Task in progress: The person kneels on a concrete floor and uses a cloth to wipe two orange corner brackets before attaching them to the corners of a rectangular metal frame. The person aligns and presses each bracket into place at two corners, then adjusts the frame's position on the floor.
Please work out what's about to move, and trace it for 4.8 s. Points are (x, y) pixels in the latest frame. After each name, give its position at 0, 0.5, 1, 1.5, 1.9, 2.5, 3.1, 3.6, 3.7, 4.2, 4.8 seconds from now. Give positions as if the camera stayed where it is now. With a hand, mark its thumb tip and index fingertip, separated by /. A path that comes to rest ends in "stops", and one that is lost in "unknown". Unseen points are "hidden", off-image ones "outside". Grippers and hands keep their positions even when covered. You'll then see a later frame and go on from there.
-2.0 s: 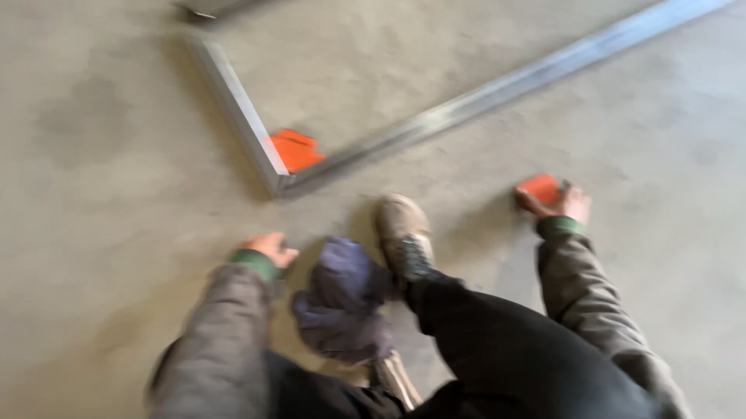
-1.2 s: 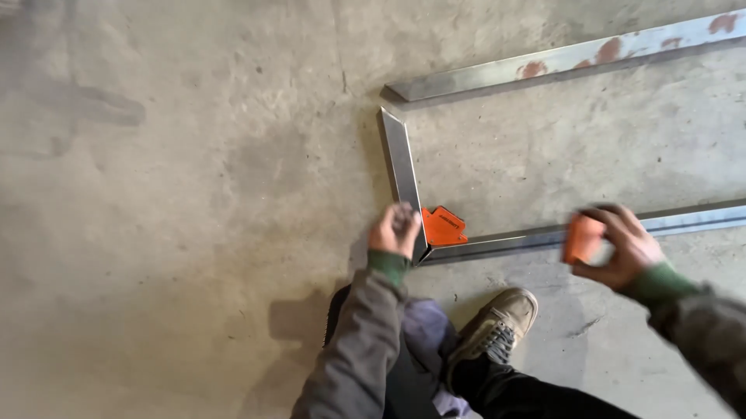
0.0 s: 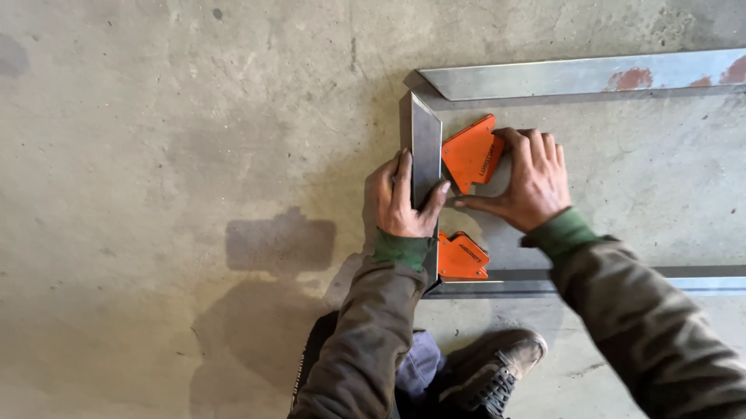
orange magnetic corner bracket: (472, 152) (467, 140) (456, 148) (456, 148) (456, 148) (456, 148) (448, 162) (443, 165) (444, 165) (450, 160) (490, 165)
long steel tube with rust spots: (618, 76) (618, 76) (624, 68) (616, 86) (625, 89) (630, 101) (637, 107) (641, 103) (642, 105) (650, 103) (687, 85)
short mitred steel tube: (425, 186) (425, 186) (424, 182) (421, 190) (421, 192) (417, 198) (423, 200) (425, 198) (426, 198) (421, 194) (420, 194)
left hand: (451, 182)/(410, 152) (450, 182)/(411, 154) (454, 180)/(408, 147) (451, 177)/(405, 142) (448, 178)/(405, 142) (448, 178)/(404, 142) (448, 182)/(409, 141) (450, 180)/(411, 138) (450, 180)/(411, 137) (447, 162)/(403, 116) (429, 161)/(399, 120)
right hand: (458, 196)/(502, 127) (450, 177)/(497, 129) (461, 166)/(518, 73) (467, 171)/(481, 83) (478, 164)/(487, 80) (482, 158)/(493, 88) (472, 153)/(482, 90) (459, 132)/(466, 96) (458, 132)/(466, 96) (454, 146)/(469, 90) (479, 280)/(499, 222)

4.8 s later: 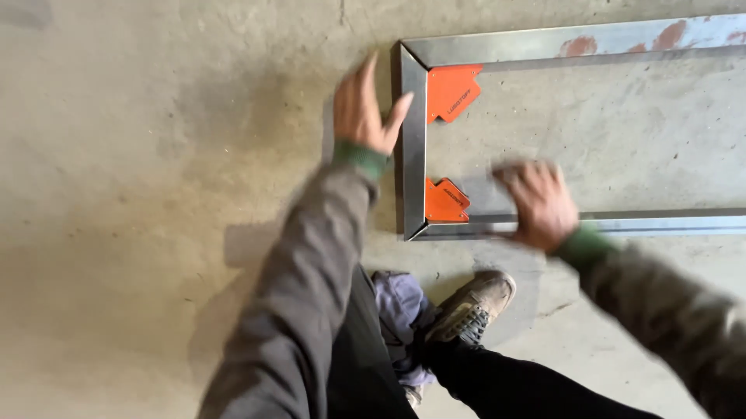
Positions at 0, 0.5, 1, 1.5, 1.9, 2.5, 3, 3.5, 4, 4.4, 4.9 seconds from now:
long steel tube with rust spots: (618, 38) (618, 38) (618, 38) (618, 38) (618, 38) (618, 38) (618, 38) (618, 38) (712, 22) (723, 41) outside
short mitred steel tube: (414, 142) (422, 149) (407, 175) (413, 131) (422, 131) (420, 146) (441, 210) stops
long shiny steel tube: (641, 225) (643, 272) (661, 290) (722, 251) (718, 252) (715, 234) outside outside (718, 248) (726, 260) (720, 259)
left hand: (420, 110)/(389, 73) (432, 217)/(406, 194) (413, 226)/(398, 210) (412, 188)/(377, 172) (417, 183)/(383, 167) (417, 190)/(381, 175) (312, 190)/(272, 173) (355, 143)/(319, 89) (592, 76)/(613, 39) (609, 64)/(626, 28) (610, 60)/(631, 26)
right hand: (476, 225)/(489, 163) (471, 266)/(497, 239) (457, 264)/(478, 248) (693, 234)/(723, 262) (692, 221)/(713, 250) (679, 206)/(731, 236) (645, 293)/(646, 288) (604, 269)/(679, 228) (618, 235)/(610, 235) (614, 238)/(605, 244) (615, 236)/(604, 246)

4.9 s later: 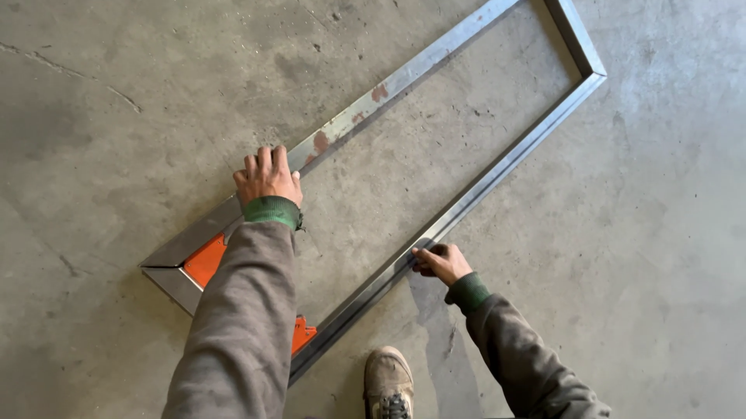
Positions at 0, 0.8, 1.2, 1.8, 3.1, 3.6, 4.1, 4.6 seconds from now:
long steel tube with rust spots: (340, 126) (356, 156) (356, 156) (356, 156) (356, 156) (356, 156) hidden hidden
short mitred steel tube: (184, 293) (184, 293) (184, 293) (184, 293) (184, 293) (184, 293) (240, 327) (241, 322)
long shiny steel tube: (443, 223) (459, 238) (460, 271) (460, 271) (460, 271) (460, 271) (437, 292) (427, 294)
left hand: (294, 179)/(281, 160) (127, 377)/(63, 382) outside outside (286, 349)/(262, 322) (296, 374)/(297, 334) (285, 370)/(296, 336) (285, 360)/(283, 328)
right hand: (410, 255)/(418, 265) (442, 262)/(443, 245) (586, 265)/(577, 251) outside outside (342, 385)/(312, 360) (331, 369)/(306, 363) (328, 370)/(306, 363)

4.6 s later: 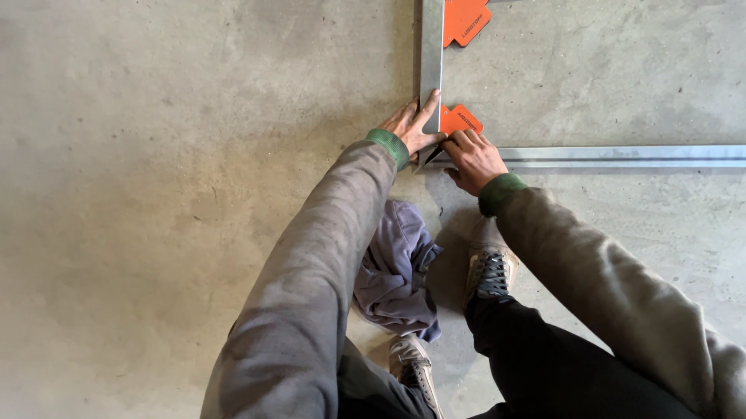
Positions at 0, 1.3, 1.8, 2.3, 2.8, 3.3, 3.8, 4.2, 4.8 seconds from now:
short mitred steel tube: (431, 70) (428, 74) (427, 71) (427, 67) (432, 64) (427, 62) (431, 59) (432, 57) (424, 36)
long shiny steel tube: (629, 156) (590, 158) (629, 152) (632, 148) (637, 142) (644, 141) (650, 141) (661, 140) (723, 121)
left hand: (416, 149)/(440, 120) (408, 143)/(443, 127) (407, 139)/(440, 125) (405, 147)/(441, 128) (431, 163)/(446, 123) (430, 164)/(441, 128) (446, 165)/(441, 107) (449, 164)/(445, 126) (413, 181)/(409, 162)
right hand: (452, 171)/(447, 145) (591, 169)/(627, 131) (529, 163)/(551, 143) (526, 164)/(551, 141) (530, 164)/(555, 134) (528, 161)/(552, 136) (529, 161)/(563, 130) (540, 161)/(578, 134) (678, 227)/(679, 217)

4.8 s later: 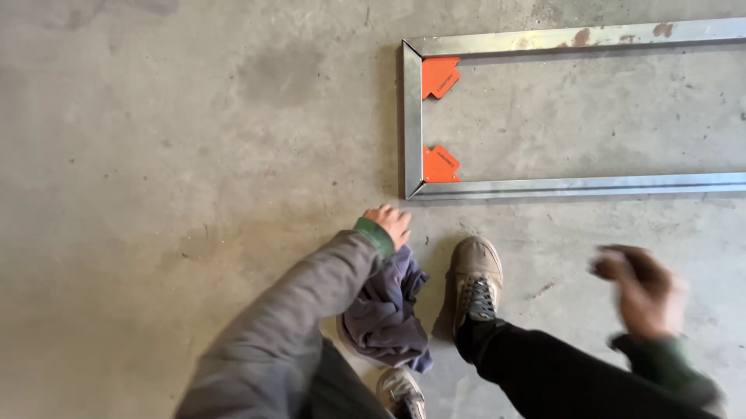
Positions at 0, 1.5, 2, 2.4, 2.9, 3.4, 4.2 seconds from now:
long steel tube with rust spots: (606, 36) (549, 32) (528, 27) (531, 33) (534, 38) (533, 36) (536, 45)
short mitred steel tube: (413, 120) (372, 161) (366, 161) (364, 162) (360, 162) (358, 149) (359, 149)
left hand: (406, 231)/(402, 215) (376, 83)/(345, 63) (372, 93)/(343, 72) (369, 94)/(340, 70) (366, 97)/(339, 72) (366, 91)/(335, 65) (364, 96)/(336, 72)
right hand: (609, 255)/(609, 248) (417, 77)/(408, 27) (407, 61)/(396, 19) (407, 63)/(395, 20) (403, 68)/(395, 26) (403, 65)/(395, 22) (405, 73)/(399, 32)

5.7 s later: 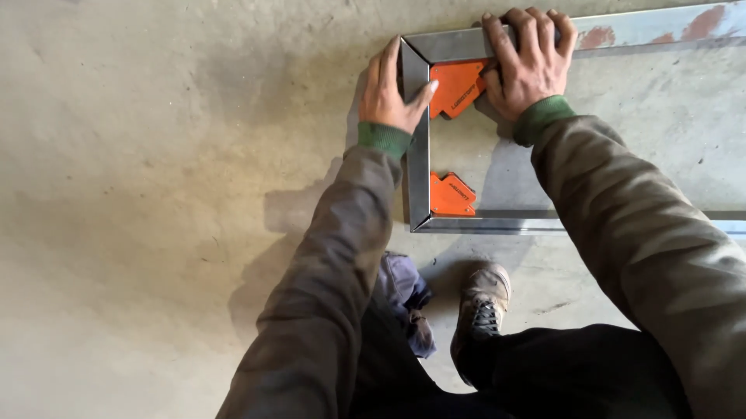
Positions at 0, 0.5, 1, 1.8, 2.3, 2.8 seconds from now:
left hand: (429, 90)/(394, 49) (439, 244)/(425, 182) (437, 243)/(432, 188) (438, 242)/(436, 198) (472, 249)/(464, 208) (400, 296)/(386, 298)
right hand: (494, 71)/(490, 13) (512, 150)/(519, 79) (628, 261)/(665, 202) (648, 255)/(651, 181) (657, 248)/(659, 172) (669, 261)/(713, 185)

